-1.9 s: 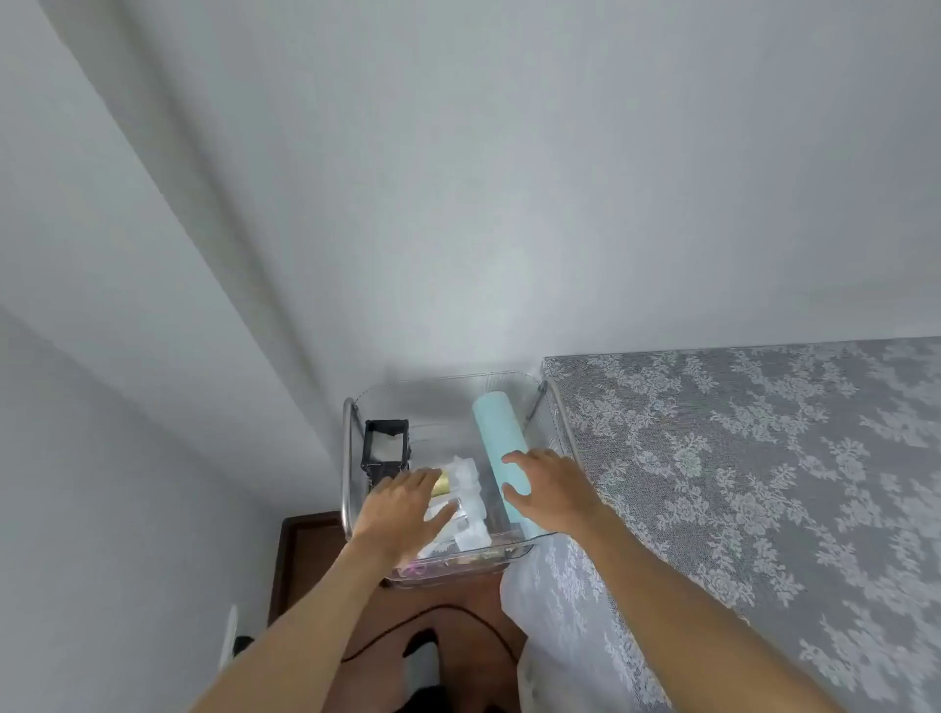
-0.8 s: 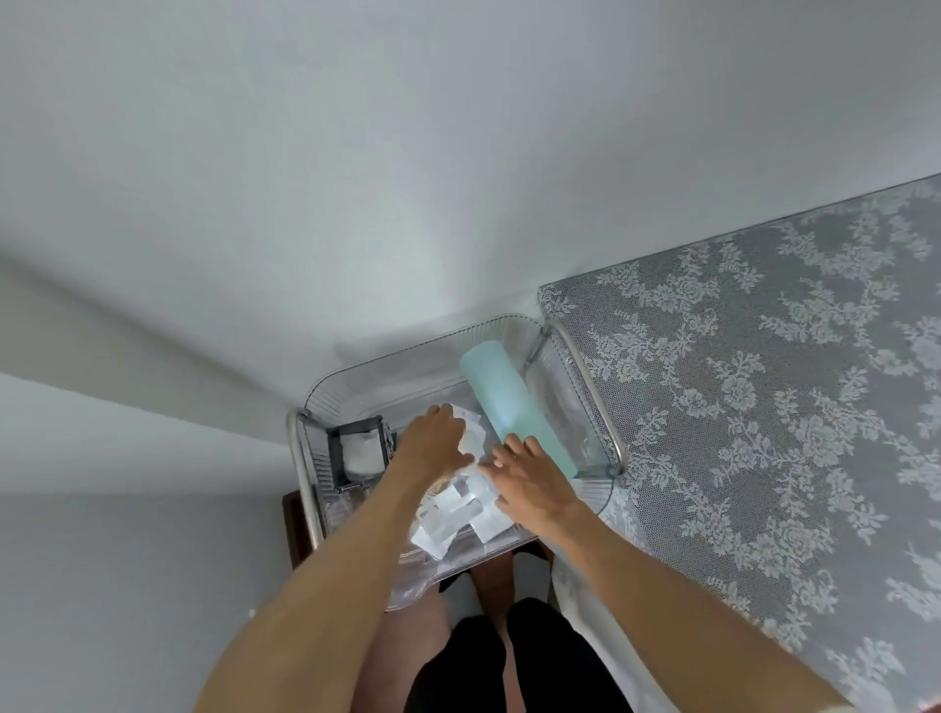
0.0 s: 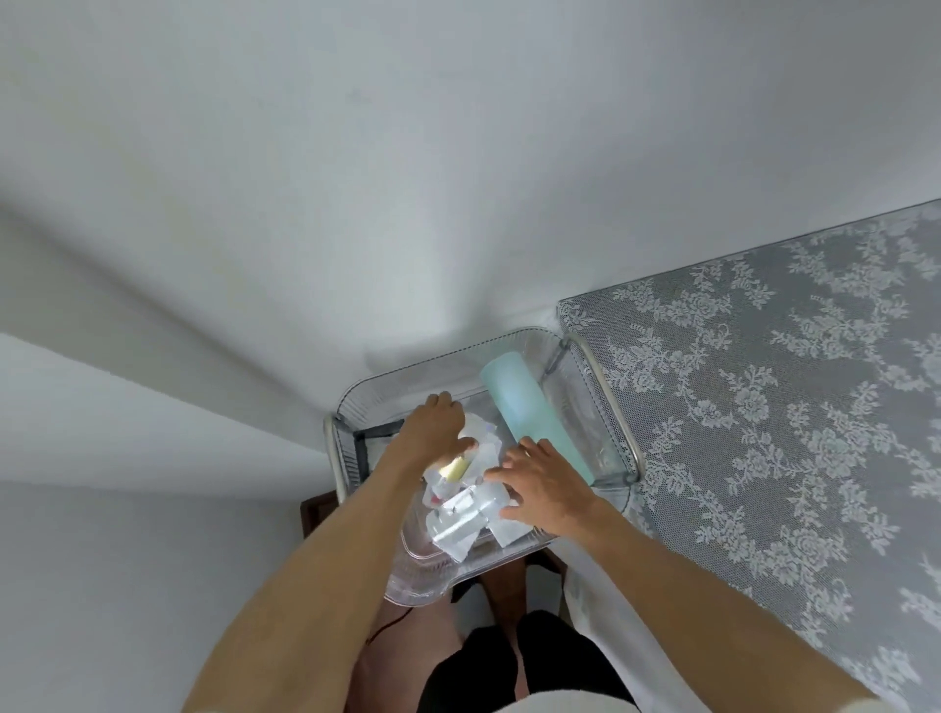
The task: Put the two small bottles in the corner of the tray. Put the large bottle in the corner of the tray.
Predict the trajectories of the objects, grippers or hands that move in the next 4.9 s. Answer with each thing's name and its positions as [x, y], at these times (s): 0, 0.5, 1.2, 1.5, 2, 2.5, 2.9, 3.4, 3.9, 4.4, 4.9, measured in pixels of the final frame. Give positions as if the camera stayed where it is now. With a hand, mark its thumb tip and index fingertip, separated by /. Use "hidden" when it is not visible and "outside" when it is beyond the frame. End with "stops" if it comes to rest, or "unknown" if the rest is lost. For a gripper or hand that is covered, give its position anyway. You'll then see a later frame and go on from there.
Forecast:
small white-capped bottle with yellow contents: [457, 463] [447, 425] [436, 394] [432, 396] [438, 397] [436, 400] [435, 413] stops
small clear white-capped bottle: [487, 497] [496, 489] [469, 386] [464, 385] [471, 387] [473, 388] [471, 402] stops
large turquoise bottle: [531, 413] [531, 413] [531, 413] [531, 413] [531, 413] [531, 413] [531, 413] [531, 413] [541, 442] [529, 428] [526, 426]
left hand: [475, 436]/[452, 413] [451, 416]/[424, 394] [441, 404]/[419, 379] [432, 406]/[415, 378] [435, 410]/[419, 378] [436, 411]/[416, 374] [357, 464]/[322, 424] [375, 481]/[318, 431] [374, 482]/[320, 431] [372, 478]/[314, 437] [374, 480]/[314, 438]
right hand: [497, 507]/[487, 471] [498, 497]/[488, 458] [469, 397]/[457, 364] [466, 396]/[451, 366] [477, 397]/[461, 366] [477, 398]/[461, 359] [528, 448]/[514, 416] [574, 491]/[595, 485] [551, 490]/[578, 435] [531, 481]/[553, 404] [525, 481]/[541, 397]

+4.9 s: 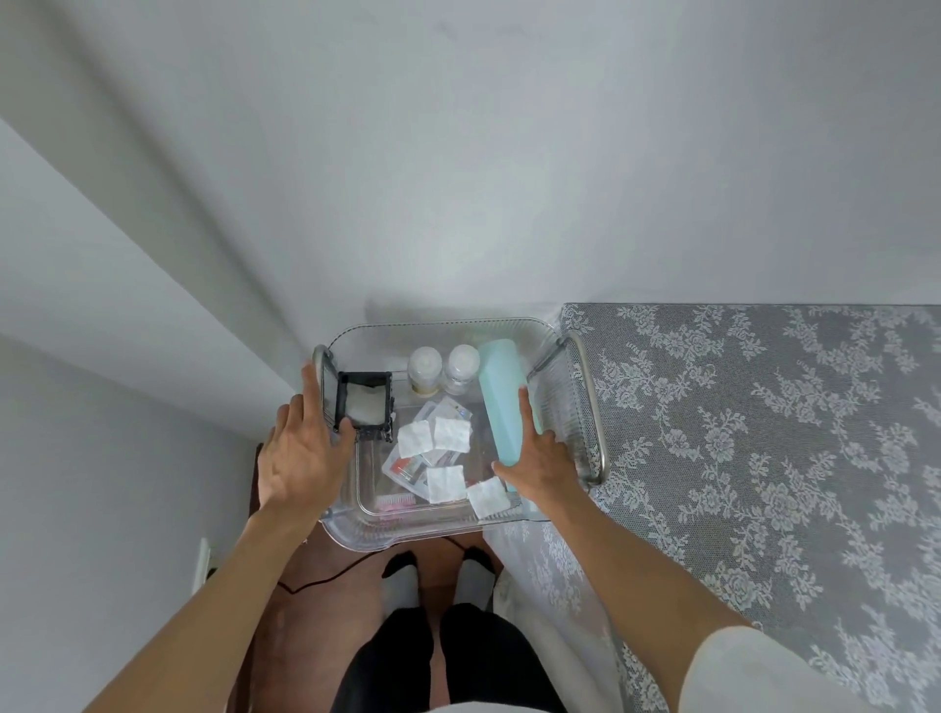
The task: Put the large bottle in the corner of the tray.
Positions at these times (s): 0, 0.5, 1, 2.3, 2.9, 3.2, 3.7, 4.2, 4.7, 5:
small clear white-capped bottle: [462, 368] [462, 368] [462, 368] [462, 368] [462, 368] [462, 368] [451, 371] [473, 372] [482, 365] [482, 365]
large turquoise bottle: [507, 406] [507, 407] [518, 410] [519, 352] [531, 355] [541, 349] stops
right hand: [490, 464]/[526, 387] [493, 468]/[525, 388] [510, 450]/[538, 371] [532, 332]/[535, 290] [540, 331]/[556, 285] [459, 391]/[459, 354] [452, 381]/[448, 346] [495, 383]/[481, 345] [412, 378]/[409, 344] [442, 370]/[440, 338]

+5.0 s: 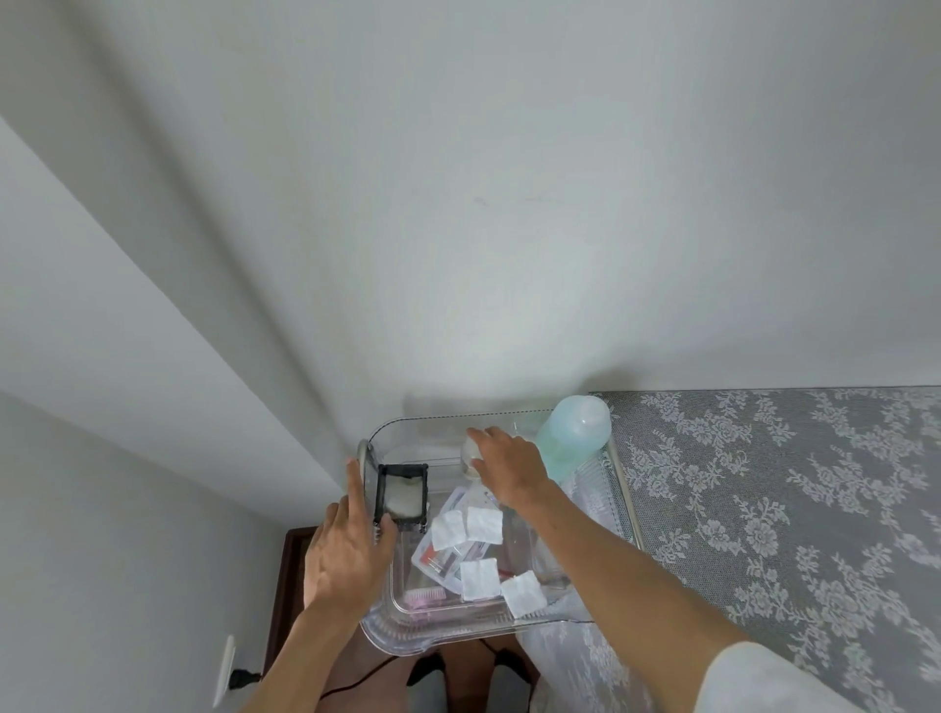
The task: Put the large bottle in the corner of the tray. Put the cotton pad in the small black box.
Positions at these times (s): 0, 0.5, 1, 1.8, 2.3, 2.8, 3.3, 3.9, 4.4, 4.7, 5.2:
white square cotton pad: [448, 529] [448, 529] [448, 529] [461, 524] [462, 527] [404, 488] [411, 487] hidden hidden hidden hidden
white square cotton pad: [484, 525] [484, 525] [484, 525] [483, 522] [487, 510] [480, 518] [477, 511] [393, 481] [400, 490] stops
left hand: [392, 511]/[341, 455] [390, 509]/[347, 460] [469, 561]/[456, 521] [452, 538]/[452, 519] [454, 539]/[462, 536] [402, 492]/[407, 486] [397, 499]/[398, 482] [365, 491]/[342, 445] [367, 494]/[346, 452] [423, 526]/[431, 489] [466, 571]/[465, 557]
right hand: [474, 459]/[472, 428] [479, 480]/[474, 444] [515, 535]/[513, 510] [488, 529]/[487, 517] [498, 518]/[497, 506] [490, 527]/[487, 515] [485, 518]/[483, 505] [397, 482]/[400, 477] [405, 480]/[407, 478] [497, 513]/[496, 498] [519, 580]/[512, 570]

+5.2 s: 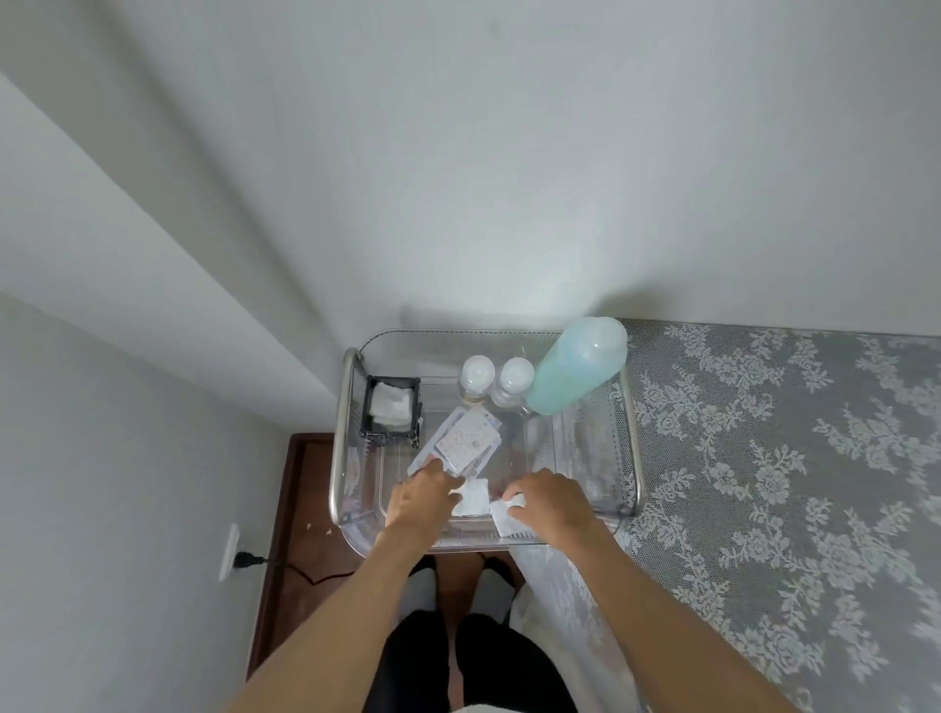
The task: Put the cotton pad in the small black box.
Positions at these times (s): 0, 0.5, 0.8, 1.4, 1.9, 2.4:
white square cotton pad: [470, 497] [476, 480] [478, 477] [436, 426] [400, 404] [389, 409]
white square cotton pad: [509, 516] [509, 515] [510, 512] [499, 503] [487, 481] [444, 409]
left hand: [456, 490]/[457, 476] [462, 482]/[466, 469] [467, 477]/[469, 473] [431, 430]/[431, 433] [365, 426]/[375, 412] [358, 410]/[344, 358]
right hand: [509, 504]/[503, 493] [512, 502]/[504, 488] [515, 506]/[507, 496] [497, 495]/[503, 495] [490, 480]/[486, 474] [454, 405]/[449, 397]

